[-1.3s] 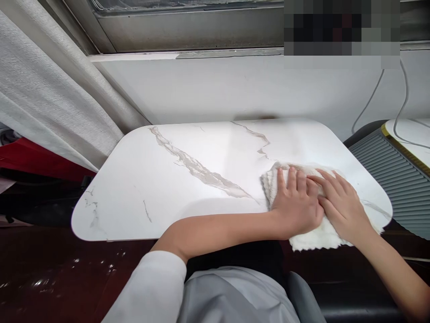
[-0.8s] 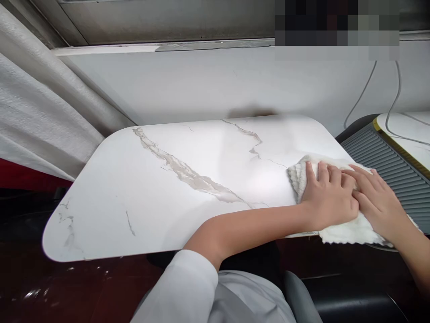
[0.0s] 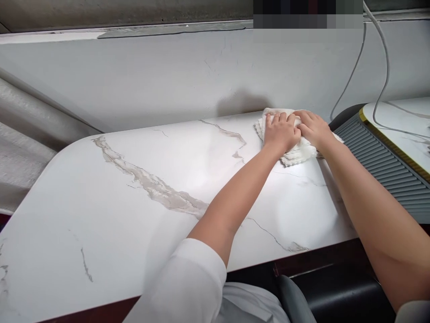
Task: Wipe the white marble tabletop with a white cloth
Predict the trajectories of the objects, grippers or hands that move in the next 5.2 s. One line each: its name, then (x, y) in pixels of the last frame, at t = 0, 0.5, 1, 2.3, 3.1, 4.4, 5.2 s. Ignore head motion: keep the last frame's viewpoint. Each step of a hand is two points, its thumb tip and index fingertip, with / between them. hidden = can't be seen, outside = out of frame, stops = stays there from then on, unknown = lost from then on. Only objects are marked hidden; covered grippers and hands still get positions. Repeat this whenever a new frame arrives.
white cloth: (294, 136) (289, 128) (292, 127) (324, 217) (278, 154) (245, 133) (264, 225)
left hand: (292, 127)/(293, 118) (287, 115)/(286, 108) (291, 118)/(289, 110) (332, 217)/(324, 189) (279, 146)/(279, 133) (242, 121)/(244, 114) (264, 218)/(262, 189)
right hand: (298, 125)/(290, 117) (292, 113)/(286, 107) (298, 113)/(291, 109) (333, 211)/(322, 186) (284, 145)/(276, 132) (248, 121)/(243, 111) (267, 215)/(258, 184)

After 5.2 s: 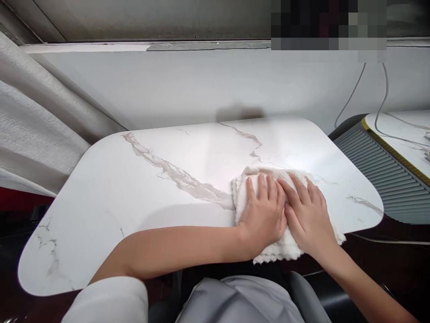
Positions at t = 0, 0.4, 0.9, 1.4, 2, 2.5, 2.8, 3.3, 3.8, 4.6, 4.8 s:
white cloth: (282, 214) (248, 219) (232, 156) (221, 138) (206, 136) (207, 152) (214, 196) (187, 242) (157, 213) (165, 144) (163, 143)
left hand: (282, 208)/(279, 182) (250, 212)/(248, 186) (232, 147)/(229, 136) (218, 128)/(216, 120) (201, 123)/(199, 123) (202, 139)/(201, 131) (210, 184)/(209, 166) (181, 225)/(186, 196) (149, 197)/(157, 177) (155, 130)/(162, 126) (151, 127)/(156, 124)
right hand: (285, 205)/(277, 177) (253, 208)/(246, 181) (236, 144)/(231, 135) (225, 125)/(223, 119) (210, 124)/(208, 118) (210, 141)/(209, 132) (218, 189)/(210, 175) (190, 236)/(180, 216) (164, 202)/(164, 180) (170, 133)/(175, 124) (168, 131)/(172, 124)

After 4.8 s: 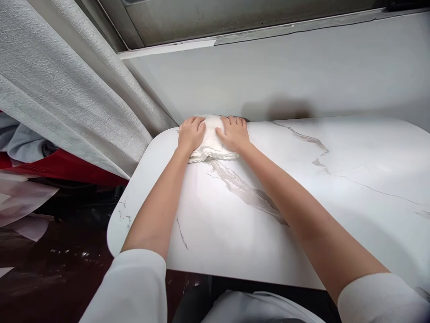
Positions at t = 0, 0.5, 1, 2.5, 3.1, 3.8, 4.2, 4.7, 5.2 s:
white cloth: (210, 140) (191, 141) (169, 146) (137, 229) (160, 174) (186, 140) (200, 138) (189, 171) (174, 227)
left hand: (202, 123)/(206, 120) (183, 124)/(188, 122) (162, 132)/(167, 128) (126, 207)/(137, 186) (159, 157)/(162, 155) (184, 124)/(185, 120) (199, 123)/(200, 119) (190, 156)/(190, 145) (176, 209)/(173, 188)
right hand: (218, 128)/(221, 120) (196, 130)/(203, 121) (173, 139)/(182, 126) (134, 231)/(143, 202) (161, 167)/(167, 153) (186, 132)/(190, 122) (203, 131)/(206, 122) (193, 165)/(196, 149) (180, 224)/(181, 195)

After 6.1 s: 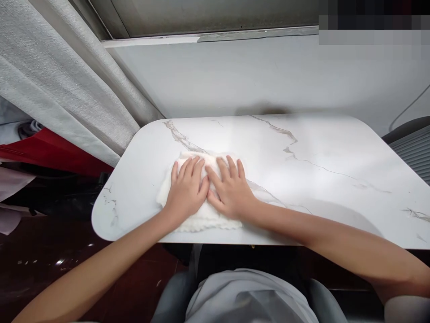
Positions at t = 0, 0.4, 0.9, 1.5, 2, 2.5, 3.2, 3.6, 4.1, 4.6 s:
white cloth: (203, 194) (205, 144) (216, 130) (240, 133) (250, 180) (275, 217) (285, 178) (272, 141) (277, 130) (298, 135)
left hand: (204, 176)/(205, 162) (203, 130)/(209, 125) (213, 114)/(216, 113) (238, 121)/(236, 116) (247, 162)/(240, 155) (281, 207)/(275, 180) (290, 163)/(284, 147) (267, 125)/(265, 120) (275, 112)/(272, 110) (300, 120)/(291, 115)
right hand: (207, 190)/(206, 167) (208, 139)/(208, 128) (221, 116)/(218, 114) (245, 123)/(240, 118) (255, 166)/(247, 153) (285, 204)/(273, 182) (296, 165)/(283, 154) (270, 128)/(270, 122) (283, 110)/(279, 109) (305, 118)/(301, 114)

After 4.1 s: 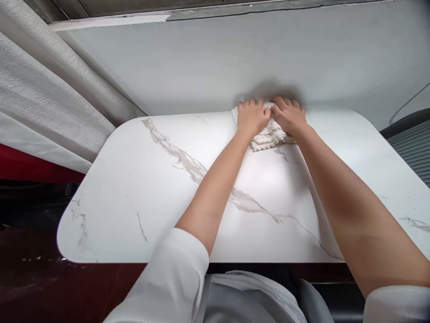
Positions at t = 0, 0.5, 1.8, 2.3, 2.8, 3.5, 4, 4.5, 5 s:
white cloth: (269, 127) (292, 132) (384, 245) (410, 231) (367, 165) (339, 133) (344, 135) (390, 195) (393, 233)
left hand: (266, 107)/(264, 105) (294, 116)/(284, 109) (407, 237)/(384, 198) (423, 215)/(398, 183) (372, 146)/(361, 135) (344, 114)/(338, 110) (350, 120)/(340, 112) (401, 178)/(382, 155) (413, 228)/(393, 192)
right hand: (275, 104)/(271, 103) (300, 113)/(296, 108) (412, 237)/(402, 200) outside/(404, 182) (376, 144)/(364, 130) (346, 110)/(341, 105) (356, 113)/(352, 109) unknown

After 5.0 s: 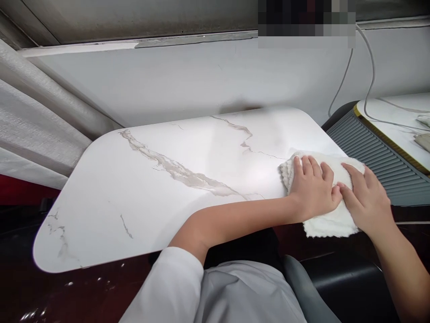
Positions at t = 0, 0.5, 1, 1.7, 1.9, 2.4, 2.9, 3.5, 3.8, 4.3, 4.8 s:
white cloth: (328, 193) (302, 197) (280, 158) (263, 131) (257, 128) (245, 128) (243, 145) (247, 199) (232, 212) (219, 188) (209, 147)
left hand: (336, 185)/(323, 163) (301, 186)/(293, 164) (280, 145)/(275, 135) (262, 117)/(260, 112) (256, 114)/(254, 110) (241, 114)/(240, 110) (238, 132)/(234, 124) (250, 186)/(244, 165) (233, 203)/(230, 178) (214, 174)/(210, 159) (205, 132)/(205, 126)
right hand: (338, 182)/(339, 162) (303, 182)/(302, 159) (283, 143)/(285, 132) (267, 117)/(268, 110) (261, 113)/(263, 107) (246, 112)/(249, 107) (243, 131)/(245, 121) (253, 182)/(250, 157) (238, 195)/(231, 168) (219, 167)/(210, 157) (210, 127)/(207, 125)

